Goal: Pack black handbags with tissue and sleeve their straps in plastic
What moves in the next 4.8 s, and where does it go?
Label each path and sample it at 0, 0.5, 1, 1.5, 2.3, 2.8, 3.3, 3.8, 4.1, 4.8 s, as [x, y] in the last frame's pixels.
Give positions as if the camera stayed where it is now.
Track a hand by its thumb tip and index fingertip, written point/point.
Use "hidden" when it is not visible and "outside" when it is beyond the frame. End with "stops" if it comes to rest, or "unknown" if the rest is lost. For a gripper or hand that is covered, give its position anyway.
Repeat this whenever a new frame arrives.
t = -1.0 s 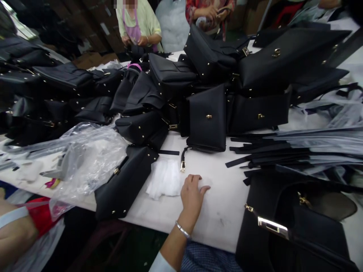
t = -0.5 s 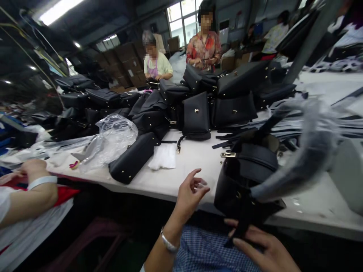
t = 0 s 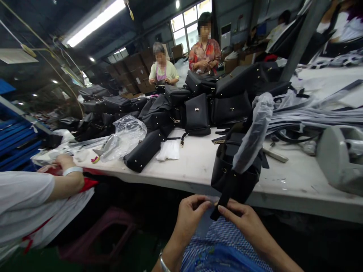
small clear plastic sleeve: [206, 212] [203, 220] [202, 223] [202, 221] [202, 230] [203, 229] [202, 228] [202, 228] [212, 203] hidden
left hand: [211, 203]/[212, 201] [208, 221]/[203, 212] [206, 220]/[204, 211] [206, 219]/[203, 211] [208, 218]/[207, 212] [208, 216]/[206, 207] [208, 219]/[204, 207] [206, 214]/[203, 205] [214, 201]/[211, 196] [215, 199]/[214, 194]
right hand: [219, 207]/[212, 205] [220, 204]/[216, 201] [214, 201]/[214, 208] [215, 200]/[213, 202] [215, 200]/[214, 202] [216, 200]/[214, 200] [217, 201]/[216, 205] [215, 202]/[213, 202] [227, 193]/[222, 189] unknown

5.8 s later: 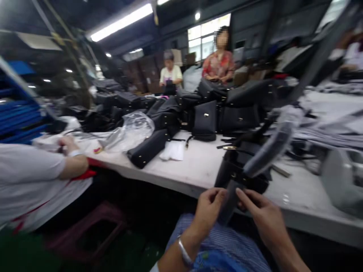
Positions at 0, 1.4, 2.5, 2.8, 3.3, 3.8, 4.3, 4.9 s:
small clear plastic sleeve: [228, 202] [240, 190] [237, 196] [237, 197] [237, 197] stops
piece of clear tape: hidden hidden hidden hidden outside [260, 212] [241, 204] [238, 200]
left hand: [230, 190]/[235, 195] [237, 205]/[243, 194] [240, 203]/[235, 202] unknown
right hand: [236, 192]/[237, 195] [239, 191]/[239, 205] outside outside outside [267, 211]/[261, 219] [243, 205]/[240, 212] [237, 199]/[232, 202]

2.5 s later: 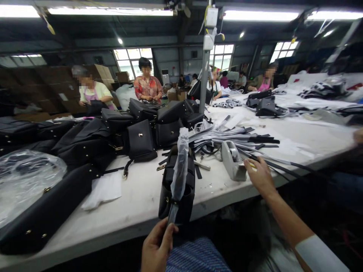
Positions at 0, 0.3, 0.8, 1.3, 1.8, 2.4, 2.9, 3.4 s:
small clear plastic sleeve: [172, 215] [173, 216] [173, 217] [173, 218] [172, 223] [171, 221] [175, 224] [173, 221]
piece of clear tape: hidden hidden [245, 171] [189, 222] [176, 223] [173, 219] hidden hidden
right hand: [245, 160]/[244, 160] [242, 152]/[238, 159] [245, 170]/[244, 172] [191, 219]/[192, 228] [176, 224]/[176, 232] [171, 221]/[170, 225] [168, 218]/[169, 222] [178, 214]/[164, 223]

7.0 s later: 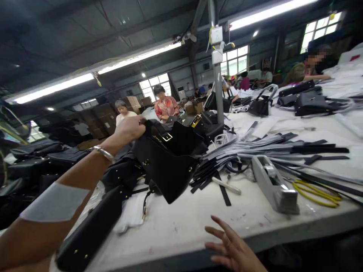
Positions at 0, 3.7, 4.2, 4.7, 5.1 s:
black handbag with gold clasp: [169, 160] hidden [183, 189] [183, 189] [182, 197]

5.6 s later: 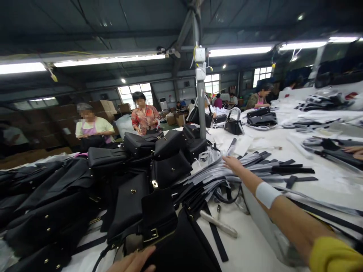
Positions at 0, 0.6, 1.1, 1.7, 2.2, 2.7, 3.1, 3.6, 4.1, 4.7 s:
black handbag with gold clasp: [162, 256] [162, 245] stops
black strap in plastic sleeve: hidden [175, 160] [107, 227] hidden hidden hidden outside outside outside outside

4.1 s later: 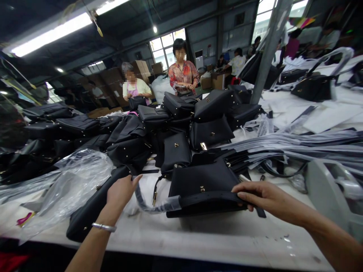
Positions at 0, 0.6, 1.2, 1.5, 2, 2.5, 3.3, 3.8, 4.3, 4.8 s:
black handbag with gold clasp: [204, 189] [204, 189] [204, 189] [204, 189] [204, 189] [204, 189] [204, 189] [204, 189] [215, 191] [223, 219]
black strap in plastic sleeve: [152, 209] [145, 198] [135, 206] [143, 203] [142, 204] [152, 207] [155, 211] [148, 214] [141, 216] [151, 205]
left hand: [143, 175]/[138, 181] [182, 217]/[185, 205] [176, 197]/[187, 190] [174, 199]/[186, 191] [176, 205]/[185, 195] [207, 222]/[200, 209] [212, 219]/[204, 208] [213, 207]/[208, 208] [213, 205]/[208, 210] [195, 219]/[206, 214]
right hand: [237, 194]/[232, 198] [245, 205]/[235, 200] [247, 213]/[236, 199] [239, 222]/[231, 205] [239, 224]/[229, 206] [232, 212]/[223, 203] [244, 212]/[239, 213] [242, 169]/[238, 164] [224, 159]/[225, 163] [252, 205]/[256, 209]

